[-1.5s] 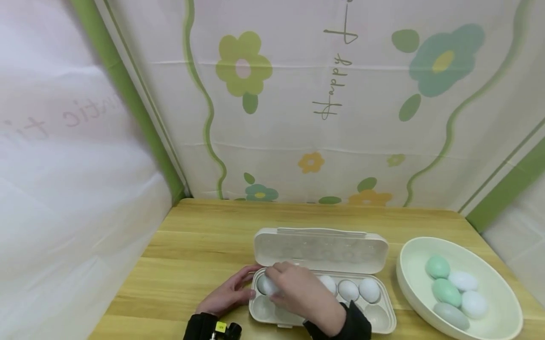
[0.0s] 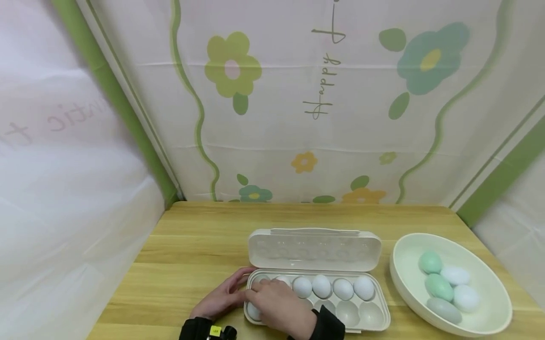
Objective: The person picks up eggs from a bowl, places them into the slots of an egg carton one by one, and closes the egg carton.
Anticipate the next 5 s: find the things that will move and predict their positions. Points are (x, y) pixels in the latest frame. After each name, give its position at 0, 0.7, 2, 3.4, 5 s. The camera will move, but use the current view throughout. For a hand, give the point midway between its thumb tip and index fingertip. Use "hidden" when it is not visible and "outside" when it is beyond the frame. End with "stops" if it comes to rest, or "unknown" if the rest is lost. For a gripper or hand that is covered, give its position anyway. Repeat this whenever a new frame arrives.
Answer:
right hand: (253, 310) (259, 310) (301, 294) (409, 272) unknown

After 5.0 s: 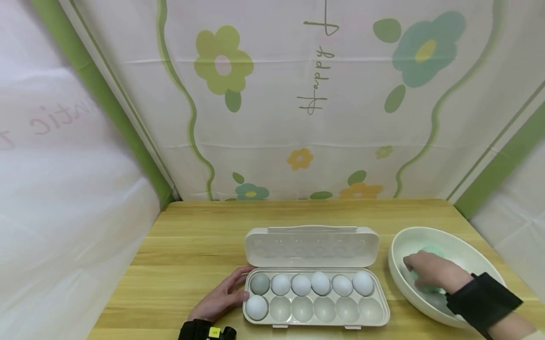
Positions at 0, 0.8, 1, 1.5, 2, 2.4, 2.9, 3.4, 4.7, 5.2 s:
mint green egg: hidden (420, 272) (422, 270) (404, 275) (374, 279) (351, 286) (322, 292) (290, 299) (275, 308) (275, 309)

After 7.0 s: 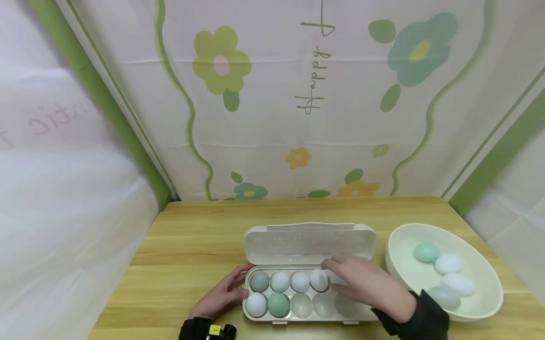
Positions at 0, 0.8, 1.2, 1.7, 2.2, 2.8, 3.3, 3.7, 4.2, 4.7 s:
mint green egg: (427, 251) (427, 251) (427, 251) (427, 251) (427, 251) (423, 253) (420, 254) (414, 255) (415, 256) (419, 258)
right hand: (329, 283) (390, 279) (405, 272) (411, 266) (420, 258) (425, 259) (426, 256) (416, 261) (413, 261) (412, 264)

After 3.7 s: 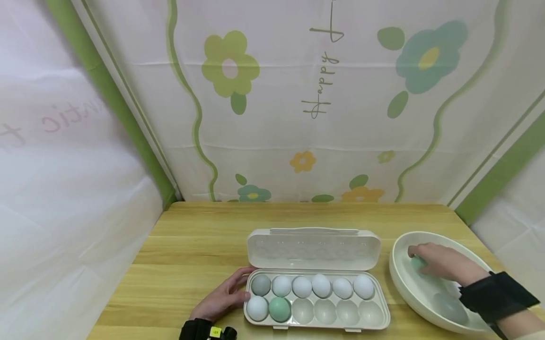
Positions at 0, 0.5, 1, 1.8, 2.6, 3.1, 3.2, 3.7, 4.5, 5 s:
mint green egg: (419, 263) (419, 265) (422, 266) (404, 271) (369, 287) (342, 299) (333, 304) (308, 309) (298, 312) (299, 312)
right hand: (420, 270) (417, 269) (416, 272) (401, 277) (368, 294) (340, 304) (331, 310) (306, 316) (296, 322) (298, 319)

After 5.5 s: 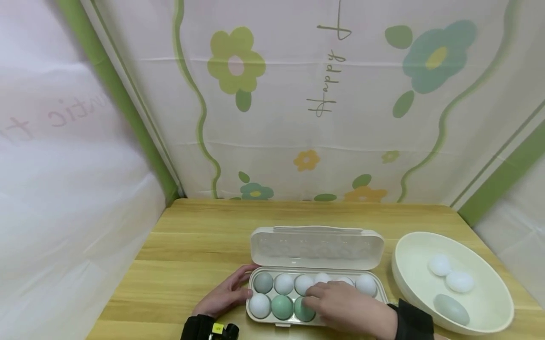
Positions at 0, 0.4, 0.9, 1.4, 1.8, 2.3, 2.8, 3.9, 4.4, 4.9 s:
right hand: (314, 317) (340, 313) (367, 309) (388, 294) (403, 286) (416, 283) (424, 276) (439, 264) (439, 266) (435, 269)

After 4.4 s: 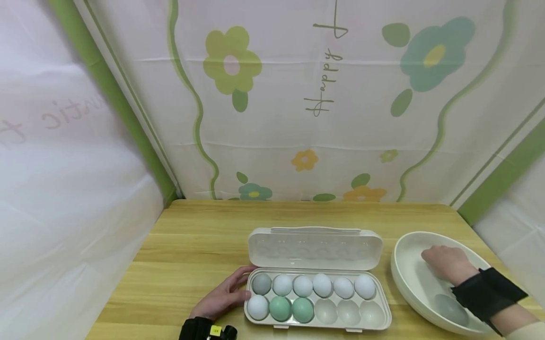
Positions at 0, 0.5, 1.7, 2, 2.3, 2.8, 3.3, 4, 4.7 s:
white egg: (433, 269) (432, 268) (416, 269) (402, 268) (389, 271) (359, 288) (342, 299) (329, 307) (324, 313)
right hand: (439, 266) (435, 269) (418, 275) (404, 272) (391, 275) (360, 294) (341, 307) (329, 313) (321, 322)

